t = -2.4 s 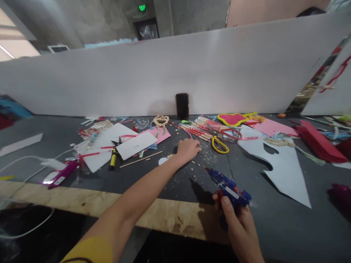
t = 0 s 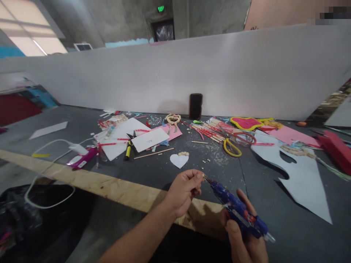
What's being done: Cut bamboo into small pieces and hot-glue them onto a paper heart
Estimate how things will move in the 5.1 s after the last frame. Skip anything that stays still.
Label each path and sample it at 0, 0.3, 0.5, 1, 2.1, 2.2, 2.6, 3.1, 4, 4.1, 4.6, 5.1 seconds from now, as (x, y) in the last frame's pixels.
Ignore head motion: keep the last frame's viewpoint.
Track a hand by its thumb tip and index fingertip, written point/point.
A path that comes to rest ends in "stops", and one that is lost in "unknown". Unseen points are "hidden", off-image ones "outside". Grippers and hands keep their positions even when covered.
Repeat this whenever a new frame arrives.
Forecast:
blue hot glue gun: (239, 209) (239, 209) (238, 211) (258, 197) (242, 181) stops
small bamboo piece: (204, 176) (204, 177) (204, 176) (192, 170) (183, 177) (185, 177) (197, 187) (202, 192) (200, 193) stops
small bamboo piece: hidden hidden hidden hidden (197, 167) (195, 177) (198, 187) (204, 193) (202, 194) stops
left hand: (205, 174)/(203, 177) (205, 175)/(203, 177) (205, 174)/(203, 177) (193, 169)/(192, 173) (182, 174)/(183, 179) (184, 176)/(185, 180) (195, 185)/(196, 190) (200, 190)/(202, 197) (199, 190)/(199, 197) (199, 191)/(199, 197) (195, 190)/(199, 193) (196, 192)/(199, 195)
right hand: (230, 215)/(236, 193) (228, 217)/(235, 193) (228, 216)/(234, 195) (247, 204)/(258, 181) (197, 168)/(197, 171) (196, 174)/(196, 178) (201, 190)/(198, 190) (205, 195)/(203, 193) (204, 195)/(202, 197) (204, 195)/(201, 198) (205, 195)/(203, 198) (205, 196)/(201, 195)

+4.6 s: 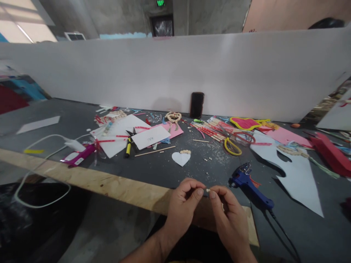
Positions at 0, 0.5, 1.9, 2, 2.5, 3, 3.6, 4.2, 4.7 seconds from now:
blue hot glue gun: (244, 179) (244, 179) (247, 179) (249, 179) (247, 178) (247, 181) (245, 182) (259, 183) (249, 181)
small bamboo piece: (207, 190) (206, 191) (191, 181) (191, 180) (191, 177) (202, 169) (207, 166) (207, 174) (209, 190)
left hand: (202, 188)/(205, 190) (203, 189)/(205, 192) (188, 181)/(190, 183) (189, 181)/(190, 182) (190, 176)/(192, 180) (202, 169)/(202, 170) (208, 166)/(205, 166) (207, 175)/(208, 173) (210, 188)/(207, 179)
right hand: (212, 192)/(209, 195) (211, 193)/(207, 193) (250, 188)/(253, 176) (252, 188)/(257, 175) (244, 187)/(240, 183) (239, 191)/(234, 186) (238, 193)/(232, 188) (254, 188)/(261, 176) (224, 196)/(219, 187)

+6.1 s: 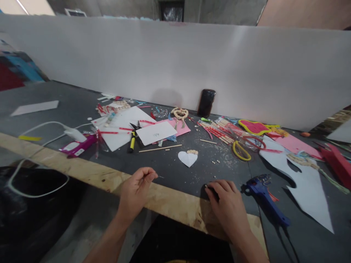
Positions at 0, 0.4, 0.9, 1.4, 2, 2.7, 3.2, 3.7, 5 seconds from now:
blue hot glue gun: (259, 188) (259, 188) (259, 188) (259, 188) (259, 188) (260, 193) (275, 193) (246, 211) (243, 212)
small bamboo piece: hidden hidden hidden hidden hidden (223, 164) (215, 186) (210, 185) (207, 185)
left hand: (153, 172)/(154, 174) (165, 179)/(165, 183) (196, 193)/(197, 198) (191, 189)/(191, 181) (214, 165)/(217, 163) (224, 164)/(222, 167) (213, 185)/(214, 185) (208, 183)/(207, 180) (206, 185)/(205, 183)
right hand: (209, 189)/(207, 188) (211, 195)/(212, 182) (206, 204)/(200, 196) (236, 206)/(236, 221) (238, 207)/(235, 200) (266, 205)/(272, 193) (276, 203)/(264, 199) (246, 225)/(239, 203) (241, 223)/(236, 203)

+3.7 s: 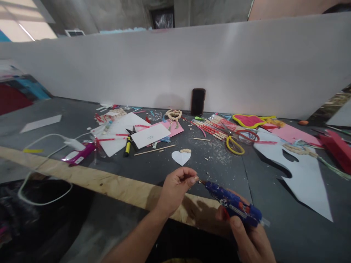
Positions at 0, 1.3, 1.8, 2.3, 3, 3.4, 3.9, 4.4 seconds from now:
blue hot glue gun: (234, 202) (231, 203) (252, 182) (237, 176) stops
small bamboo piece: (199, 181) (199, 181) (199, 181) (199, 181) (195, 191) (196, 197) (200, 196) (201, 198)
small bamboo piece: (198, 180) (196, 180) (189, 177) (189, 182) (192, 189) (195, 193) (198, 195) (199, 197)
left hand: (196, 178)/(195, 175) (194, 180)/(194, 179) (187, 177)/(187, 177) (186, 183)/(187, 182) (189, 188)/(190, 188) (191, 192)/(193, 192) (196, 195)/(198, 195) (196, 195)/(198, 197)
right hand: (232, 215)/(226, 195) (227, 214)/(224, 195) (242, 187)/(250, 172) (210, 183)/(205, 177) (199, 190)/(195, 190) (203, 196)/(198, 193) (207, 199)/(202, 196) (207, 201)/(203, 195)

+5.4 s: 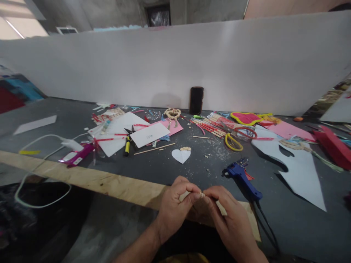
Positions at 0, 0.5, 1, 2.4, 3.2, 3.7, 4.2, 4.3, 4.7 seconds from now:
blue hot glue gun: (237, 172) (237, 172) (237, 172) (241, 173) (244, 195) (238, 197) stops
small bamboo piece: (202, 195) (202, 195) (200, 182) stops
small bamboo piece: hidden hidden hidden (208, 157) (204, 170) (201, 174) stops
left hand: (198, 191)/(200, 195) (198, 191)/(200, 195) (181, 180)/(187, 176) (206, 156)/(206, 158) (202, 170)/(202, 168) (201, 173)/(199, 173) stops
right hand: (208, 198)/(204, 199) (207, 197)/(203, 199) (205, 184)/(204, 186) (243, 184)/(245, 174) (242, 203)/(230, 199) (235, 208)/(225, 208) (233, 211)/(224, 205) (233, 210)/(224, 205) (234, 212)/(225, 208)

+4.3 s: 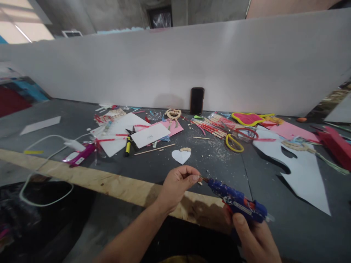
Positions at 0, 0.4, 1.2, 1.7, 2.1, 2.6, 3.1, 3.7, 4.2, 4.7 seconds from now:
blue hot glue gun: (236, 199) (236, 200) (236, 175) stops
small bamboo piece: (200, 183) (200, 183) (200, 183) (198, 182) (200, 187) (200, 194) (200, 196) (202, 196) (207, 184) (209, 183)
small bamboo piece: (200, 176) (199, 176) (189, 179) (191, 183) (197, 188) (199, 192) (199, 195) (200, 195) hidden hidden
left hand: (200, 175)/(199, 175) (200, 175)/(199, 175) (188, 178)/(188, 179) (189, 183)/(190, 184) (193, 186)/(195, 188) (196, 191)/(197, 193) (197, 193)/(198, 195) (197, 193)/(198, 196) (193, 171)/(198, 169) (209, 155)/(209, 155)
right hand: (232, 212)/(224, 207) (233, 214)/(224, 210) (224, 184)/(221, 175) (203, 183)/(201, 185) (202, 191)/(202, 189) (201, 196)/(199, 193) (204, 198)/(199, 195) (204, 199)/(200, 195) (210, 186)/(206, 185) (220, 191)/(216, 184)

